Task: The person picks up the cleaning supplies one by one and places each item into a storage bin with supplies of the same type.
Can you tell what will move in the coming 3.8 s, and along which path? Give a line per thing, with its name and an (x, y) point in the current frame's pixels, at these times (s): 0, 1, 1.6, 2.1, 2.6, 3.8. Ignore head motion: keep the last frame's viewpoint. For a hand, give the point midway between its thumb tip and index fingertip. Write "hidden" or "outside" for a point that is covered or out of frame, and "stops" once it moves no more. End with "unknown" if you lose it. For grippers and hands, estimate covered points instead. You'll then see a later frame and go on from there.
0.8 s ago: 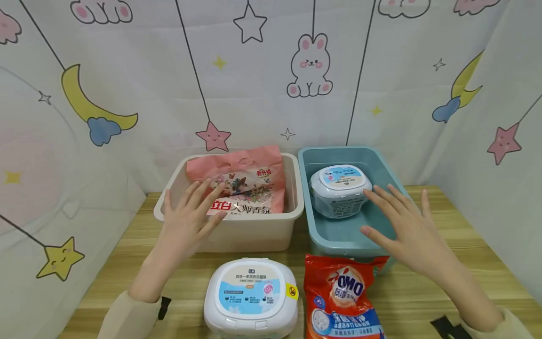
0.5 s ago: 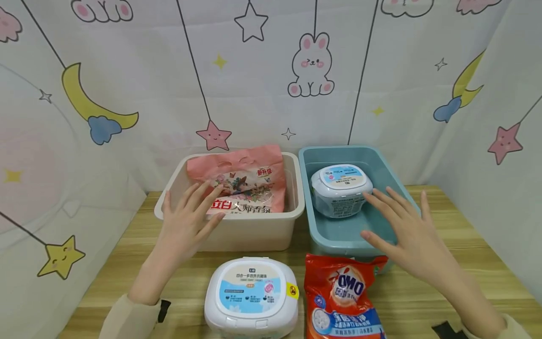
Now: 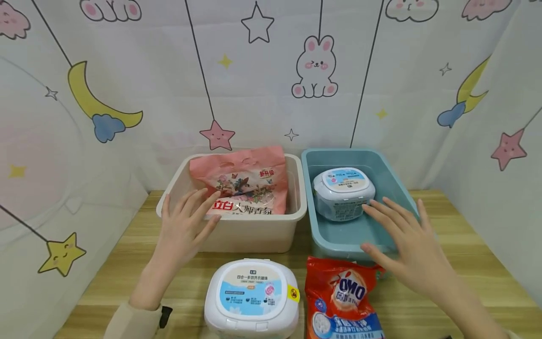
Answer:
left hand: (217, 204) (207, 212) (204, 217) stops
right hand: (356, 226) (348, 266) (345, 287) (338, 303) (339, 321) outside

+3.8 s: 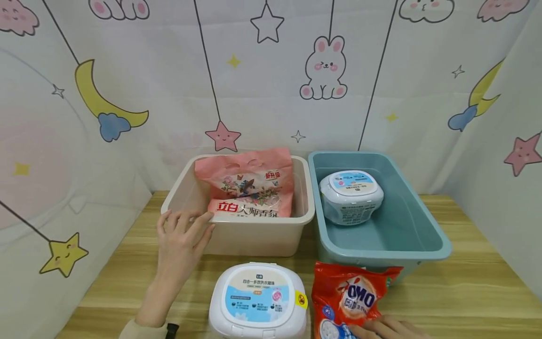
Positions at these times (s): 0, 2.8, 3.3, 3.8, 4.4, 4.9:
red OMO detergent bag: (351, 310) hidden (362, 318) (367, 314) (374, 309) (376, 304)

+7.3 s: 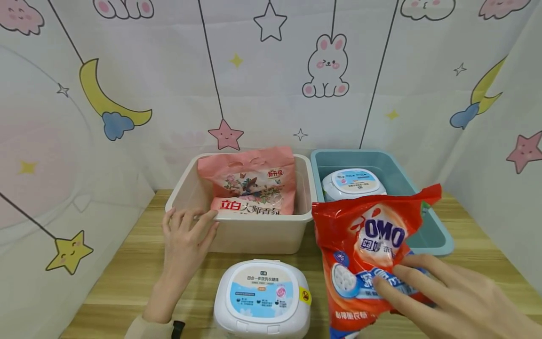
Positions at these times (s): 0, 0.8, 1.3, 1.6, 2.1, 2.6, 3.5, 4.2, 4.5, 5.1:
red OMO detergent bag: (371, 256) (354, 221) (335, 195) (324, 183) (313, 170) (301, 162) (284, 164) (280, 174) (280, 177) (278, 182)
right hand: (372, 315) (361, 255) (340, 221) (329, 203) (314, 188) (298, 175) (277, 174) (272, 181) (272, 182) (266, 190)

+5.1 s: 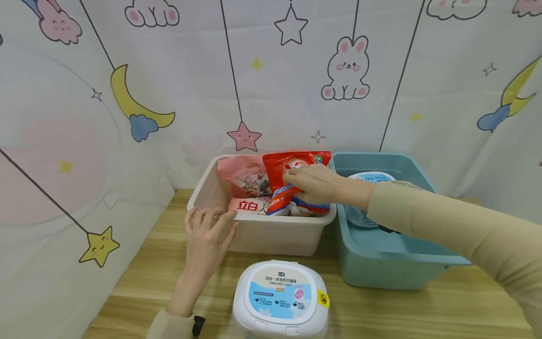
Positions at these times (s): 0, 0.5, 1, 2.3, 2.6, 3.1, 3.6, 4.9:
right hand: (284, 192) (283, 197) (284, 201) (282, 207) (281, 207) (287, 194) (300, 188) (337, 197)

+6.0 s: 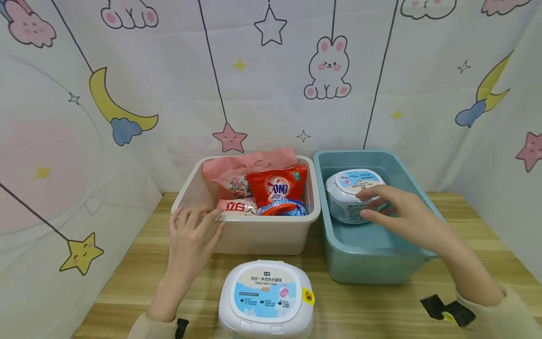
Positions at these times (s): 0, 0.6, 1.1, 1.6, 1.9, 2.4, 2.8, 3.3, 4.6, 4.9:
left hand: (220, 216) (227, 218) (236, 225) (246, 232) (254, 237) (268, 247) (275, 259) (282, 272) (288, 295) (286, 300)
right hand: (352, 205) (367, 211) (390, 215) (409, 217) (422, 217) (442, 218) (446, 217) (443, 218) (432, 222) (432, 221)

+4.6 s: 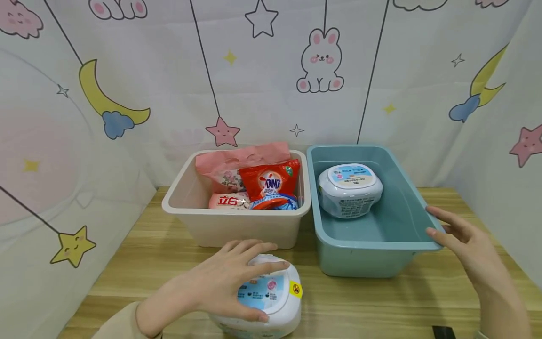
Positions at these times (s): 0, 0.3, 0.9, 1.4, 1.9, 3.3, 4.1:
white laundry pod box with yellow tab: (255, 295) (255, 295) (255, 295) (255, 295) (256, 296) (262, 295) (276, 284)
left hand: (275, 289) (273, 294) (270, 300) (268, 300) (267, 300) (272, 298) (281, 290)

